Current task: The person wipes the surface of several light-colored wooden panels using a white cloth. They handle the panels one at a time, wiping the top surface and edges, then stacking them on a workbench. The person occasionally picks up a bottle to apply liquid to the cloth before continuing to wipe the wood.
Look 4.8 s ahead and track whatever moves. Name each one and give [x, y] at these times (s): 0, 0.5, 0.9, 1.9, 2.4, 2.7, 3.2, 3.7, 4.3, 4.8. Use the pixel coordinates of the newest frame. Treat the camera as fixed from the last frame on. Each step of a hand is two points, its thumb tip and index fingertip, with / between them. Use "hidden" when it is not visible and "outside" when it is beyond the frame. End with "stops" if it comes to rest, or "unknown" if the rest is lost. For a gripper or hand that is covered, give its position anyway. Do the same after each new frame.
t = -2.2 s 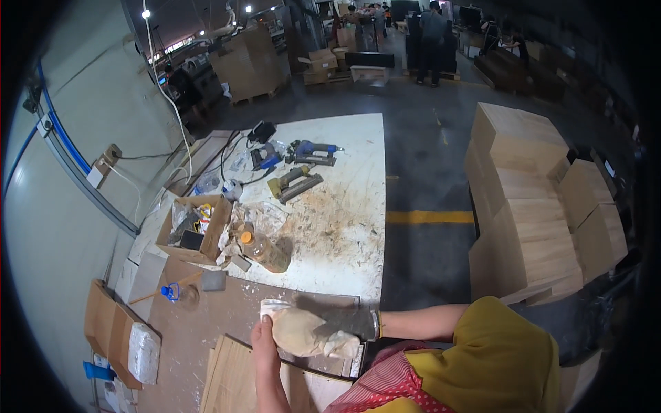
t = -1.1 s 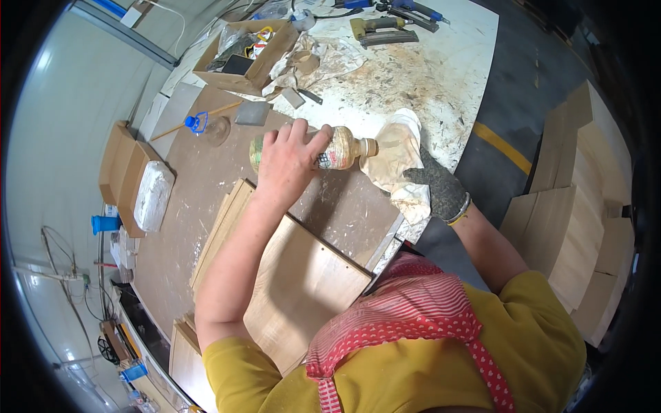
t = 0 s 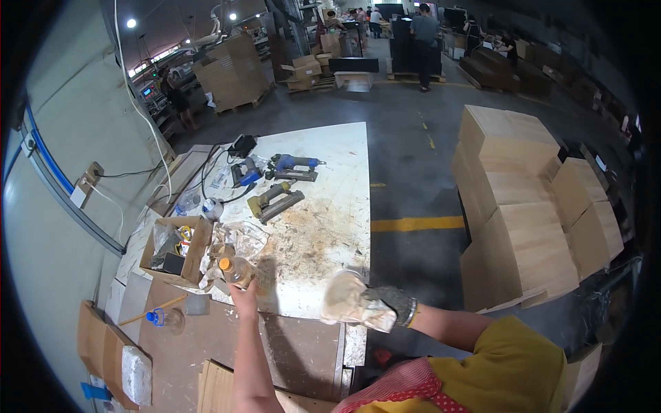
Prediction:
stained white cloth: [351, 301] [289, 319] outside outside outside outside outside outside outside outside
left hand: [256, 281]/[237, 270] [299, 379]/[284, 370] outside outside outside outside outside outside outside outside
right hand: [366, 295]/[354, 299] [300, 311]/[281, 311] outside outside outside outside outside outside outside outside

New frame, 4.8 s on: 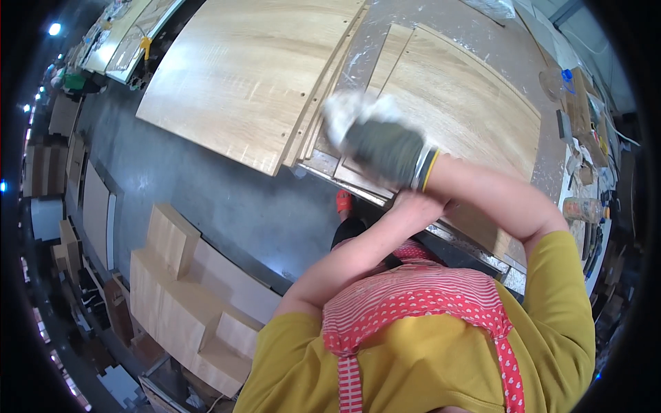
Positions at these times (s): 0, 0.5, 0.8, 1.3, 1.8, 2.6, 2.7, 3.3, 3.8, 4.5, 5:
stained white cloth: [353, 114] [513, 147] [417, 172] [520, 247] [536, 224] [428, 31] [448, 30] [446, 27] [460, 36] [528, 214] [521, 216]
light wooden panel: [454, 129] [454, 129] [454, 129] [454, 129] [454, 129] [454, 129] [454, 129] [454, 129] [454, 129] [460, 140] [479, 143]
left hand: [451, 205]/[457, 178] [426, 97]/[428, 80] [411, 94]/[413, 74] [405, 93]/[410, 73] [442, 123]/[452, 98] [470, 174]/[475, 152] [474, 175]/[479, 151] [480, 175]/[486, 154] [482, 173]/[487, 147] [393, 122]/[379, 92] [386, 101]/[385, 93]
right hand: [366, 148]/[360, 141] [510, 170]/[515, 154] [400, 218]/[407, 213] [500, 254]/[509, 249] [513, 244]/[521, 234] [419, 46]/[419, 38] [433, 41]/[434, 33] [429, 36]/[432, 31] [447, 41]/[447, 36] [521, 212]/[520, 202] [525, 193]/[517, 191]

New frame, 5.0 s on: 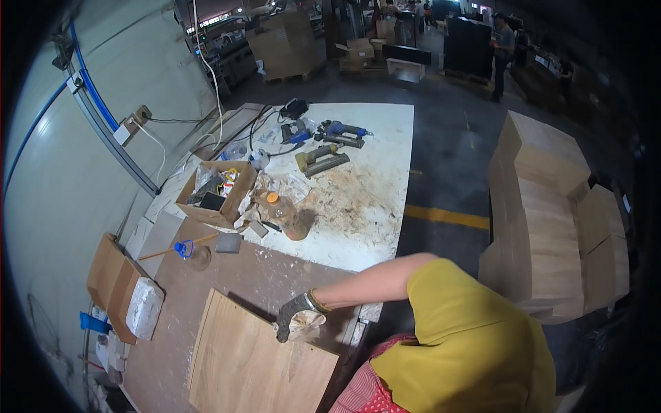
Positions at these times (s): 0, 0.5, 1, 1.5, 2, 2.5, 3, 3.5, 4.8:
stained white cloth: [306, 324] [346, 333] outside outside [238, 359] [190, 391] [183, 388] [191, 331] [211, 296]
light wooden panel: [258, 367] [258, 406] outside outside outside stops
right hand: [282, 333]/[284, 336] [317, 349]/[317, 347] outside outside [232, 362]/[226, 353] [209, 406]/[205, 400] [198, 396]/[194, 394] [193, 338]/[189, 339] [211, 313]/[214, 309]

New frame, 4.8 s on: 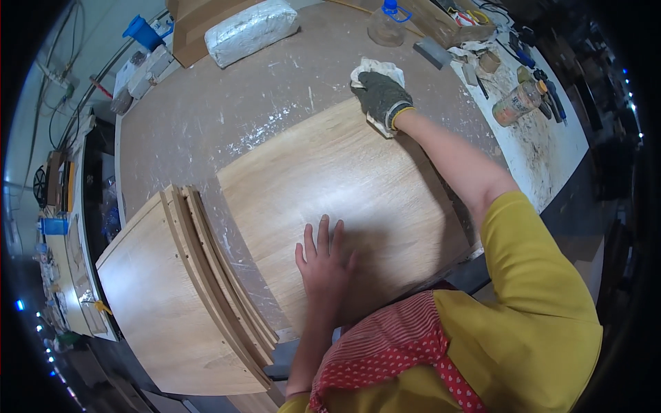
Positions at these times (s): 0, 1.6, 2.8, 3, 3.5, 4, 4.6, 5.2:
stained white cloth: [377, 74] [383, 73] [438, 207] [428, 230] [320, 286] [431, 170] [430, 137] [408, 117]
light wooden panel: [341, 206] [341, 206] [341, 206] [341, 206] [341, 206] [341, 206] [333, 207] [353, 212]
left hand: [352, 252]/[339, 224] [336, 146]/[319, 121] [420, 264]/[424, 239] [290, 269]/[265, 257] [299, 255]/[265, 240] [321, 321]/[292, 318] [298, 324]/[285, 330] [393, 232]/[379, 208]
right hand: [358, 88]/[359, 87] [369, 82]/[371, 80] [463, 227]/[455, 218] [451, 257]/[443, 251] [349, 291]/[334, 287] [447, 197]/[442, 178] [430, 161]/[424, 148] [417, 143]/[408, 126]

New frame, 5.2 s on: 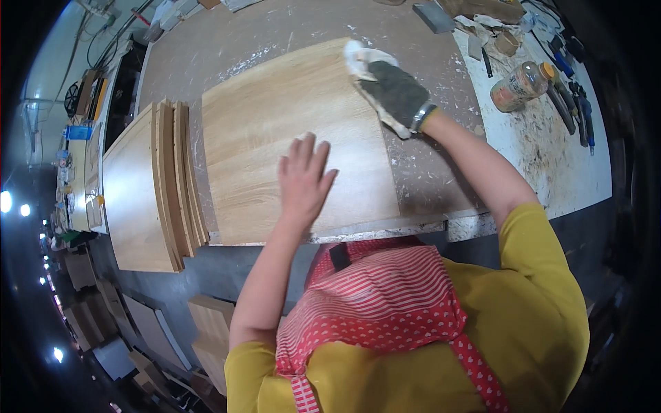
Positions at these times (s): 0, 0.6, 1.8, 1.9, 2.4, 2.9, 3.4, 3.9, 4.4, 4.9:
stained white cloth: [368, 67] [359, 45] [409, 118] [414, 125] [405, 147] [532, 65] [489, 111] [468, 150] [340, 188] [281, 189]
light wooden panel: [294, 145] [294, 145] [293, 153] [297, 153] [258, 156] [355, 134] [357, 121] [355, 145] [347, 140] [347, 140]
left hand: [326, 173]/[316, 145] [336, 173]/[329, 144] [246, 217]/[226, 222] [255, 224]/[235, 228] [188, 233]/[185, 221] [335, 312]/[312, 274] [450, 240]/[472, 230] [328, 137]/[329, 112] [300, 125]/[299, 100] [298, 134]/[295, 110]
right hand: [370, 93]/[370, 77] [355, 73]/[353, 61] [406, 141]/[408, 118] [409, 147]/[413, 122] [394, 165]/[402, 149] outside [470, 86]/[451, 70] [454, 166]/[449, 132] [343, 226]/[341, 204] [314, 206]/[309, 188]

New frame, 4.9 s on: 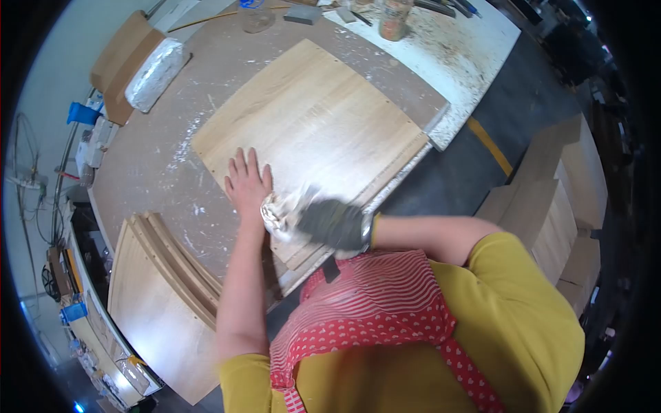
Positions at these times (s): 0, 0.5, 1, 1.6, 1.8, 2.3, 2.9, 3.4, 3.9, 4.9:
stained white cloth: [286, 214] [273, 91] [196, 108] [255, 248] [316, 98] [353, 95] [429, 73] stops
light wooden panel: [310, 145] [310, 145] [310, 145] [310, 145] [310, 145] [310, 145] [303, 149] [302, 150] [287, 183] [254, 80]
left hand: [266, 167]/[250, 150] [240, 177]/[226, 164] [282, 185]/[274, 175] [236, 265]/[244, 256] [233, 271]/[240, 262] [270, 296]/[280, 287] [379, 197]/[386, 190] [374, 188]/[382, 183] [317, 247]/[307, 226] [347, 200]/[330, 194]
right hand: [323, 209]/[308, 198] [291, 117]/[286, 107] [205, 141]/[203, 136] [293, 244]/[291, 241] [330, 126]/[322, 114] [374, 125]/[362, 109] [415, 168]/[391, 150] [434, 190]/[406, 177] [338, 80]/[286, 48] outside

